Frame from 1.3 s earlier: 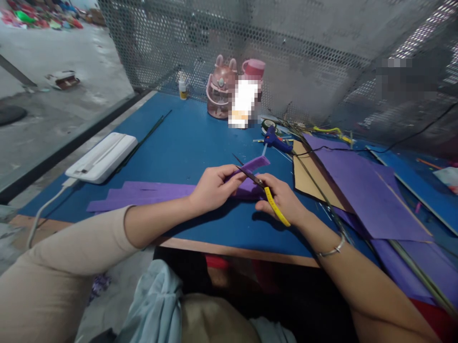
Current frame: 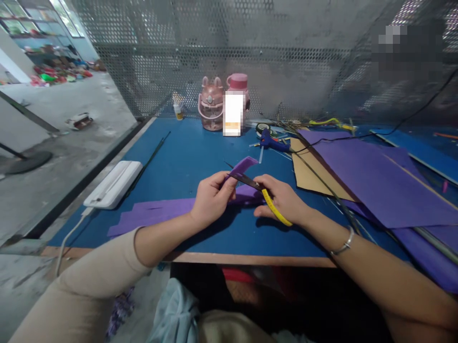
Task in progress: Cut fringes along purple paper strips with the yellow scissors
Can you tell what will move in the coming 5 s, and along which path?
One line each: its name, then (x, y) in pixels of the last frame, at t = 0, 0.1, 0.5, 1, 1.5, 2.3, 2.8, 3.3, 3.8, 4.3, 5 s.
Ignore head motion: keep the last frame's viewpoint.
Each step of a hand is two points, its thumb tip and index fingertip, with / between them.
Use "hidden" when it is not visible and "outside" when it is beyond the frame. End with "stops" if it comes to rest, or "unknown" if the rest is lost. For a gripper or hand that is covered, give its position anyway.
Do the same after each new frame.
yellow-handled scissors: (263, 191) (262, 192) (264, 192) (276, 181) (271, 186) (263, 191) (264, 193) (266, 193) (268, 191) (308, 146) (261, 186)
long purple paper strip: (235, 173) (235, 173) (237, 176) (231, 174) (231, 178) (231, 178) (233, 180) (235, 182) (231, 179) (226, 167) (232, 176)
left hand: (237, 177)/(237, 186) (238, 178)/(238, 185) (239, 181)/(237, 189) (235, 182)/(226, 183) (244, 188)/(242, 178) (237, 179)/(237, 192) (238, 186)/(234, 202) (240, 185)/(237, 200) (239, 182)/(240, 192) (230, 171)/(235, 177) (236, 180)/(238, 187)
right hand: (252, 216)/(250, 185) (252, 214)/(250, 186) (252, 207)/(251, 190) (261, 191)/(262, 181) (262, 200)/(262, 191) (252, 218)/(252, 188) (254, 220)/(249, 189) (254, 211)/(254, 195) (260, 214)/(256, 186) (291, 166)/(283, 147) (250, 211)/(249, 182)

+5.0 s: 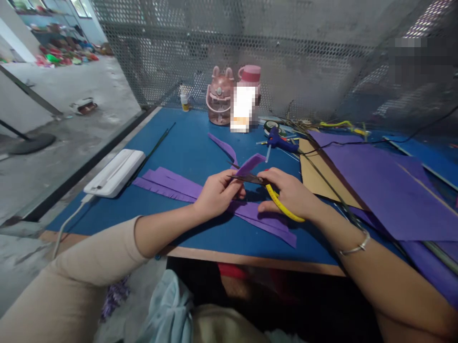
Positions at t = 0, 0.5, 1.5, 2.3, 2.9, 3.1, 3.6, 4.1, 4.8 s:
left hand: (242, 178)/(244, 186) (244, 181)/(244, 196) (243, 176)/(239, 191) (242, 177)/(242, 188) (242, 178)/(240, 194) (242, 178)/(240, 192) (242, 173)/(242, 184) (241, 175)/(242, 189) (243, 177)/(244, 184)
right hand: (255, 211)/(255, 181) (258, 213)/(254, 184) (256, 214)/(256, 180) (255, 199)/(256, 184) (255, 206)/(255, 184) (256, 201)/(256, 185) (264, 215)/(256, 185) (263, 220)/(253, 187) (258, 197)/(260, 189)

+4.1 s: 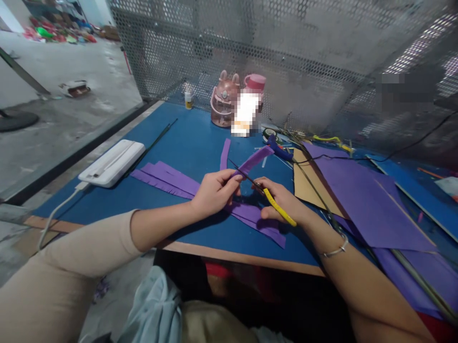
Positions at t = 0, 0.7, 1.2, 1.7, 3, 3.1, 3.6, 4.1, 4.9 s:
right hand: (259, 220)/(250, 188) (254, 198)/(256, 191) (269, 213)/(254, 192) (267, 211)/(252, 192) (267, 218)/(250, 193) (265, 216)/(251, 194) (258, 203)/(253, 195) (263, 217)/(249, 192) (256, 198)/(255, 192)

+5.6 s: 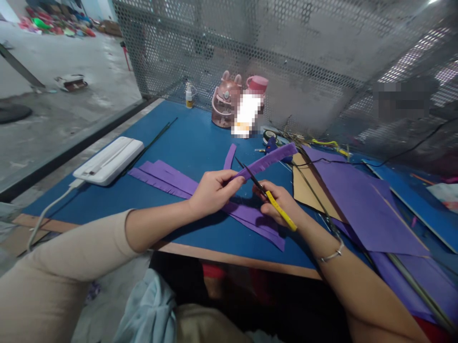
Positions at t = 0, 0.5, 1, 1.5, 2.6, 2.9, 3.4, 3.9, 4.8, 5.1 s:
yellow-handled scissors: (267, 192) (265, 190) (265, 193) (266, 193) (265, 193) (265, 191) (263, 190) (263, 192) (258, 192) (259, 194)
right hand: (262, 212)/(252, 194) (255, 207)/(253, 192) (259, 222)/(251, 187) (256, 210)/(253, 193) (251, 208)/(252, 190) (252, 197)/(254, 190) (249, 210)/(252, 184) (249, 203)/(252, 185) (244, 212)/(248, 184) (245, 209)/(248, 189)

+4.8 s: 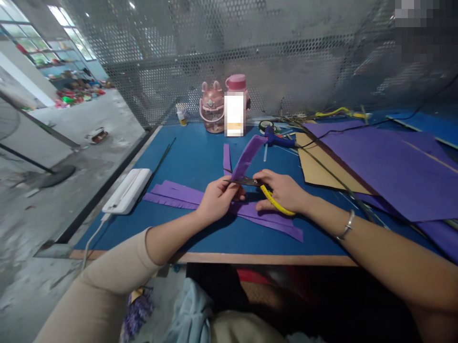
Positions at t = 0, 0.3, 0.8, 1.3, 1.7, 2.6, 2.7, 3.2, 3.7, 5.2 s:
yellow-handled scissors: (262, 187) (263, 188) (263, 187) (265, 187) (265, 186) (253, 179) stops
long purple paper strip: (239, 171) (241, 173) (241, 169) (244, 169) (242, 169) (233, 160) (232, 160) (233, 162) (233, 156) (230, 153)
left hand: (242, 181)/(242, 189) (242, 183)/(242, 193) (240, 182)/(243, 189) (241, 181)/(242, 193) (239, 177)/(242, 188) (225, 176)/(233, 181) (224, 176)/(233, 181) (226, 176)/(233, 182) (227, 169)/(231, 177) (227, 168)/(228, 181)
right hand: (252, 210)/(251, 181) (252, 206)/(252, 186) (253, 198)/(253, 186) (257, 213)/(254, 184) (256, 213)/(254, 184) (245, 207)/(240, 179) (245, 208)/(240, 181) (242, 192)/(244, 180) (247, 202)/(245, 176) (245, 193)/(246, 182)

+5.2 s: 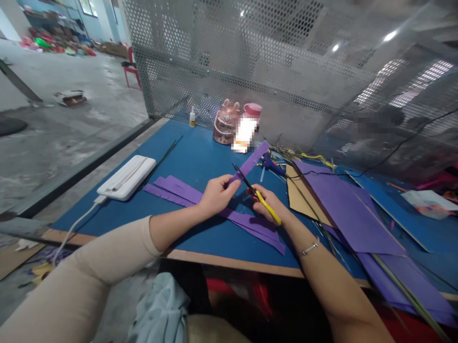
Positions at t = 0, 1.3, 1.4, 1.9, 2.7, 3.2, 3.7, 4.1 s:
right hand: (250, 206)/(247, 196) (249, 201)/(248, 197) (255, 209)/(247, 195) (257, 213)/(247, 196) (246, 205)/(246, 198) (243, 203)/(245, 195) (248, 213)/(244, 196) (240, 203)/(243, 196)

